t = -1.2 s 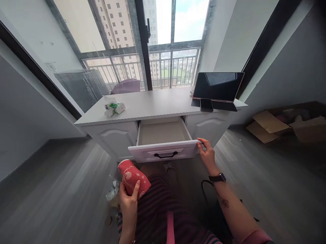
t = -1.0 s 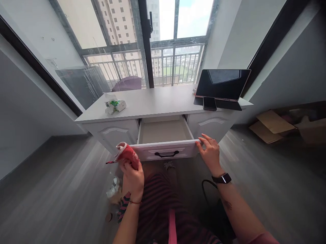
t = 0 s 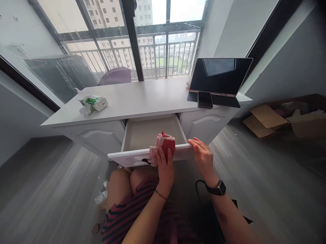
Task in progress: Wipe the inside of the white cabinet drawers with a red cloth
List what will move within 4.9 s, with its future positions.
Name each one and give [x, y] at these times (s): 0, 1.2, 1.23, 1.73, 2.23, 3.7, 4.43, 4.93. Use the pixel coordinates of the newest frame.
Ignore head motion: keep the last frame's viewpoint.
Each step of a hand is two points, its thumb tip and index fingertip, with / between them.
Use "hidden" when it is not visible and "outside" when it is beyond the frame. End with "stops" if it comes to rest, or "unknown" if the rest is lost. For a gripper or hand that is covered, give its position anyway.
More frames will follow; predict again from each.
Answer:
red cloth: [165, 146] [136, 164] [134, 165] [125, 162] [171, 156] [141, 201] [140, 199] [133, 210]
white drawer with black handle: [152, 157] [153, 155] [153, 155] [153, 155] [153, 157] [156, 144] [152, 125] [152, 125]
left hand: [165, 161]/[169, 149] [138, 174]/[149, 166] [135, 175]/[146, 166] [127, 173]/[137, 162] [172, 166]/[181, 155] [134, 210]/[139, 196] [133, 210]/[136, 201] [130, 221]/[139, 205]
right hand: [196, 145]/[187, 141] [189, 145]/[189, 140] [190, 145]/[189, 140] [190, 144]/[189, 140] [191, 143]/[190, 139] [147, 152]/[146, 151] [147, 130]/[146, 128] [196, 201]/[194, 196]

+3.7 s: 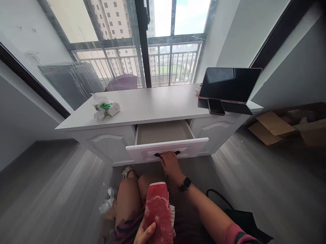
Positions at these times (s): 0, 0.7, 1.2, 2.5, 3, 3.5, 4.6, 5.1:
red cloth: [158, 211] [155, 210] [149, 222] hidden hidden [158, 196] [182, 162] [181, 163]
white drawer with black handle: [168, 150] [163, 131] stops
white drawer with black handle: hidden [163, 145] [163, 145] [163, 145] [163, 145] [165, 161] [171, 172] [172, 171]
left hand: [153, 221]/[154, 205] [149, 221]/[151, 212] [148, 234]/[155, 216] unknown
right hand: [160, 159]/[159, 158] [159, 135]/[158, 133] [212, 213]/[209, 207] [173, 174]/[171, 175] [167, 151]/[166, 146] [169, 167]/[167, 165] [168, 183]/[166, 184] [176, 169]/[176, 169]

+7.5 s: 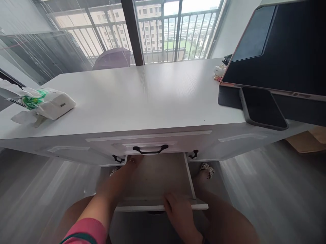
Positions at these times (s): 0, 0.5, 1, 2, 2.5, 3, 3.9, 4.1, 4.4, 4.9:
red cloth: hidden [147, 175] [133, 196] [118, 215] [167, 210] [185, 204] [132, 208] [119, 209] [142, 212] [189, 209]
white drawer with black handle: [157, 208] [154, 218] [151, 240] [153, 231] [154, 229] [158, 227] [154, 224] [154, 225] [154, 226] [157, 221]
right hand: [166, 195]/[164, 200] [166, 195]/[165, 199] [176, 217]/[175, 211] [196, 200]/[191, 195] [207, 193]/[198, 192] [206, 191]/[197, 190] [201, 190]/[194, 190] [200, 189]/[194, 191] [203, 192]/[194, 191] [205, 187]/[198, 190]

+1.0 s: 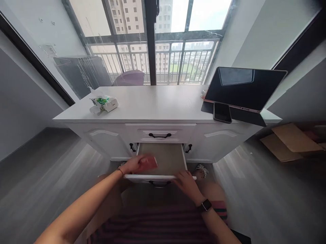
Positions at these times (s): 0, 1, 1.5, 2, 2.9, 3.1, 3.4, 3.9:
red cloth: [147, 163] [136, 176] [169, 176] [181, 180] [143, 177] [135, 176] [152, 176] [183, 178]
white drawer with black handle: [160, 180] [161, 179] [161, 177] [164, 175] [161, 176] [161, 177] [161, 176] [164, 172]
left hand: [137, 165]/[146, 153] [147, 179]/[141, 179] [174, 183]/[172, 176] [186, 182]/[184, 182] unknown
right hand: [175, 178]/[174, 176] [188, 168]/[185, 170] [195, 164]/[190, 167] [194, 163]/[189, 166] [191, 163]/[187, 167] [191, 163]/[187, 167] [192, 162]/[188, 167] [193, 160]/[190, 166]

